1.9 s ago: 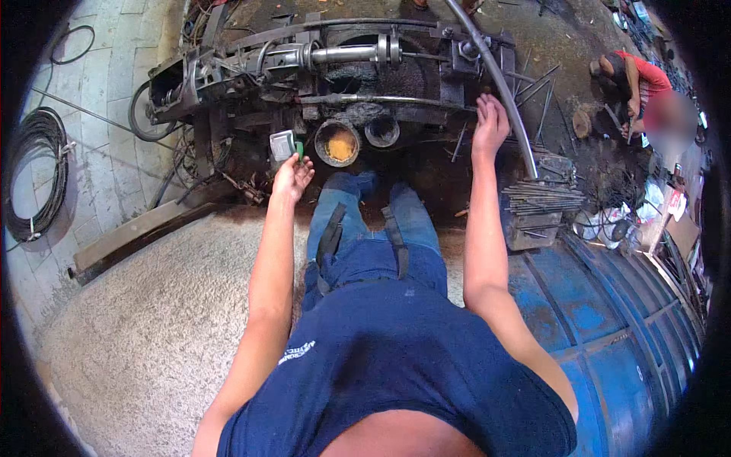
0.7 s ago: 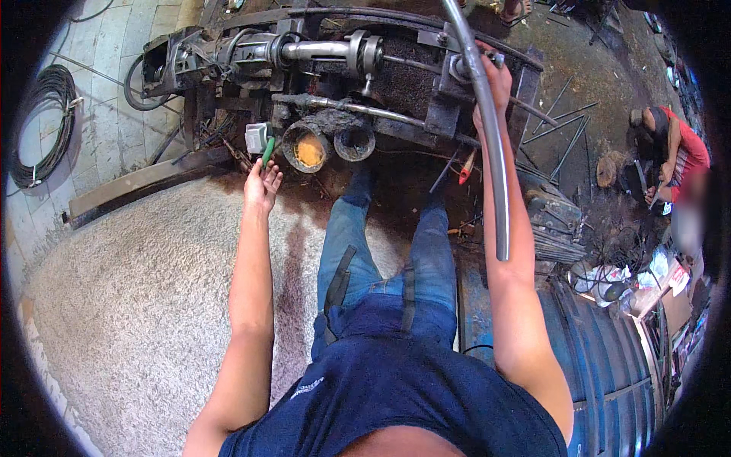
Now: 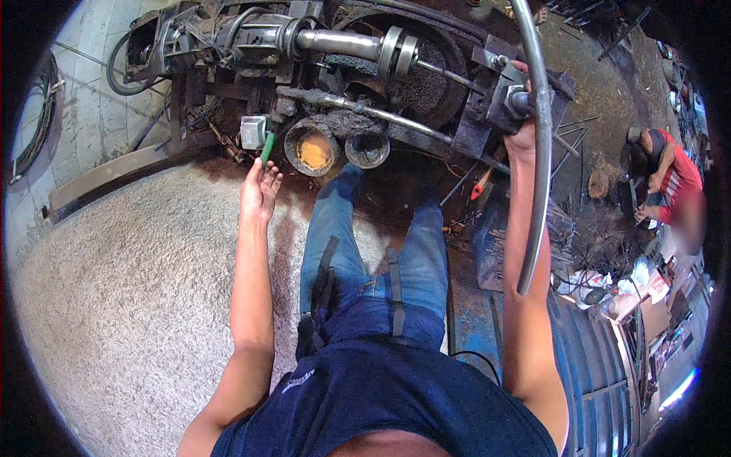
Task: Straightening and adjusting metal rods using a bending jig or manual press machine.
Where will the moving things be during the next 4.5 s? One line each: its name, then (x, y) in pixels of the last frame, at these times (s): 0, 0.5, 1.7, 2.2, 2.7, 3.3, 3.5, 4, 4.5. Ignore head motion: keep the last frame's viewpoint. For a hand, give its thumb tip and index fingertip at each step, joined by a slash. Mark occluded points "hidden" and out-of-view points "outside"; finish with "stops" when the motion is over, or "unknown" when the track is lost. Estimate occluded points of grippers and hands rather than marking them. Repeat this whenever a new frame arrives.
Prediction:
long steel clamp handle bar: (541, 109) (541, 109) (541, 109) (539, 87) (532, 79) (533, 89) (532, 87) (536, 90) (538, 90)
left hand: (257, 161)/(264, 161) (253, 157)/(262, 159) (266, 146)/(268, 140) (272, 150)/(273, 142) stops
right hand: (533, 87)/(518, 64) (514, 71)/(503, 51) (597, 241)/(594, 217) (518, 200)/(531, 172) (526, 121)/(545, 106) (530, 120)/(546, 117) (530, 118)/(542, 117) (534, 120)/(544, 121) (533, 121)/(543, 125)

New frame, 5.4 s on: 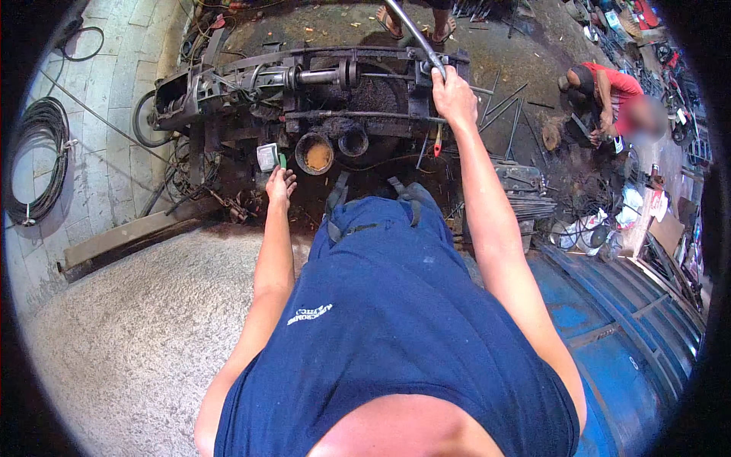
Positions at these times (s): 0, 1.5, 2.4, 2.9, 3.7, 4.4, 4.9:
right hand: (437, 71)/(447, 78) (440, 73)/(450, 78) (442, 72)/(453, 79) (443, 73)/(453, 78) (445, 74)/(456, 80) (447, 82)/(458, 66) (458, 82)/(456, 73)

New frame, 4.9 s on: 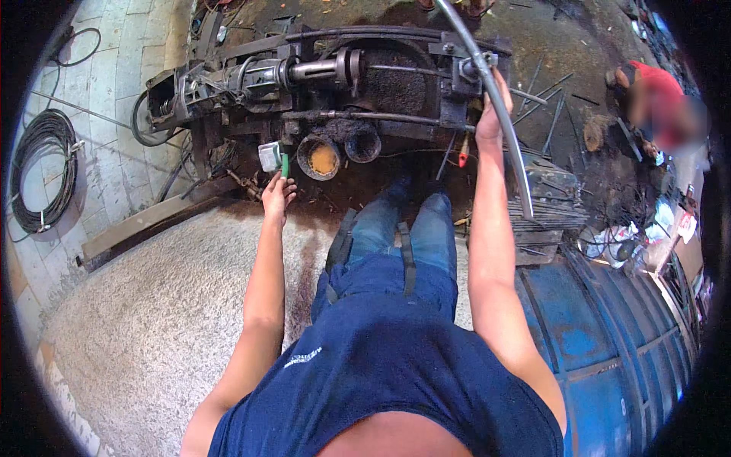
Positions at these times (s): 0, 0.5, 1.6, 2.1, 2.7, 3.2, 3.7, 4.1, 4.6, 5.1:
long steel clamp handle bar: (491, 87) (491, 87) (491, 87) (450, 55) (450, 42) (451, 42) (452, 42) stops
thin metal rod: (461, 77) (455, 76) (443, 75) stops
right hand: (495, 83)/(493, 69) (495, 60)/(478, 47) (444, 145)/(451, 133) (434, 43)/(455, 18) (437, 42)/(452, 35) (439, 42)/(455, 40) (439, 42)/(456, 39) (441, 43)/(456, 42) (443, 41)/(459, 41) (446, 43)/(462, 43)

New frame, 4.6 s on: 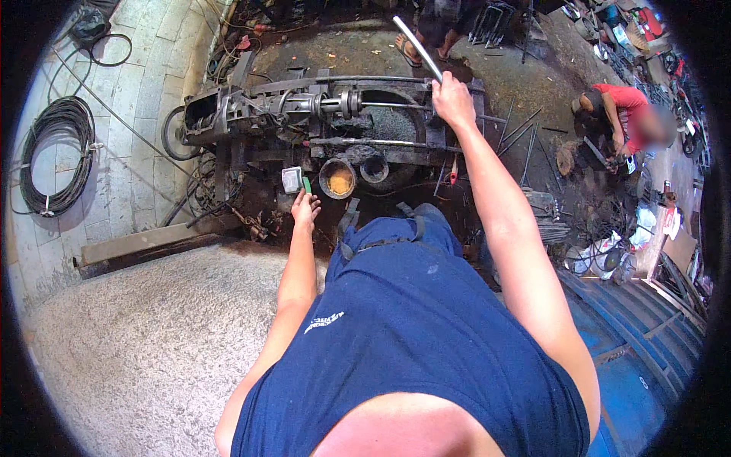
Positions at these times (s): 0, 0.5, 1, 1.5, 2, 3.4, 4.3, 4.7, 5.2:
right hand: (435, 82)/(446, 82) (437, 84)/(448, 83) (439, 88)/(450, 83) (441, 88)/(453, 85) (442, 83)/(455, 86) stops

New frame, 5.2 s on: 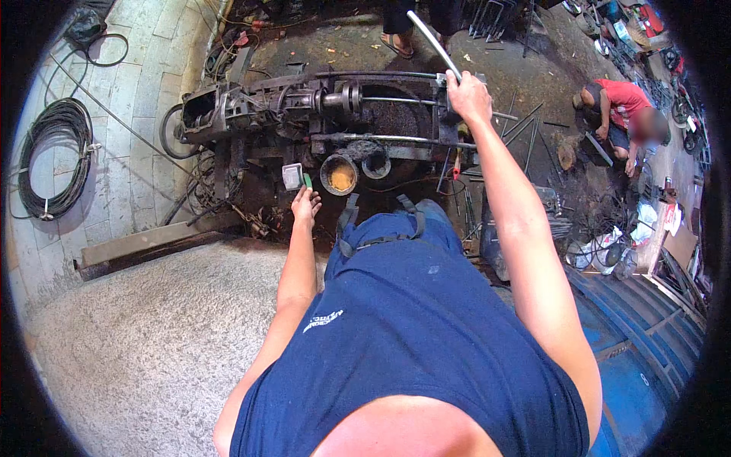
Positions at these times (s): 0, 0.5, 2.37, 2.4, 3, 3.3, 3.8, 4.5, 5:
long steel clamp handle bar: (459, 78) (459, 78) (485, 82) (487, 82) (483, 97) (479, 93) (475, 98) (482, 96) (484, 97)
left hand: (309, 189)/(307, 185) (309, 189)/(307, 185) (283, 222)/(267, 219) (278, 219)/(262, 215) (449, 46)/(468, 35) (445, 50)/(441, 46) (426, 121)/(417, 122) (344, 216)/(347, 220) (351, 216)/(353, 217)
right hand: (451, 73)/(464, 82) (452, 73)/(465, 81) (480, 94)/(495, 88) (484, 94)/(499, 89) (541, 169)/(528, 162) (531, 178)/(526, 185) (545, 67)/(541, 74) (513, 109)/(521, 111) (510, 107)/(518, 91)

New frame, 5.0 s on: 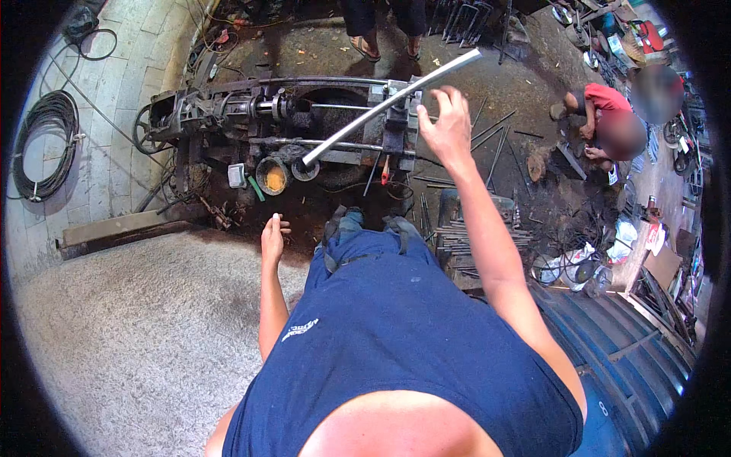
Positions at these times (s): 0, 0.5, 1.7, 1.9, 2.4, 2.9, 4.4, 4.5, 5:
long steel clamp handle bar: (393, 99) (409, 102) (402, 94) (412, 94) (415, 101) (406, 96) stops
thin metal rod: (386, 110) (386, 110) (409, 117) (410, 116) (473, 150) (439, 205) (382, 132) (377, 121) (277, 135)
left hand: (275, 214)/(282, 216) (282, 217)/(286, 219) (347, 137)/(344, 120) (342, 118)/(343, 101) (338, 78)/(349, 62) (284, 75)/(271, 53) (231, 160)/(230, 148) (229, 149)/(229, 136) (262, 109)/(275, 95)
right hand: (423, 109)/(436, 91) (397, 143)/(405, 135) (421, 113)/(418, 120) (419, 114)/(417, 119) (479, 152)/(478, 152) (461, 216)/(460, 211) (392, 130)/(415, 115) (389, 119)/(419, 99) (325, 153)/(310, 122)

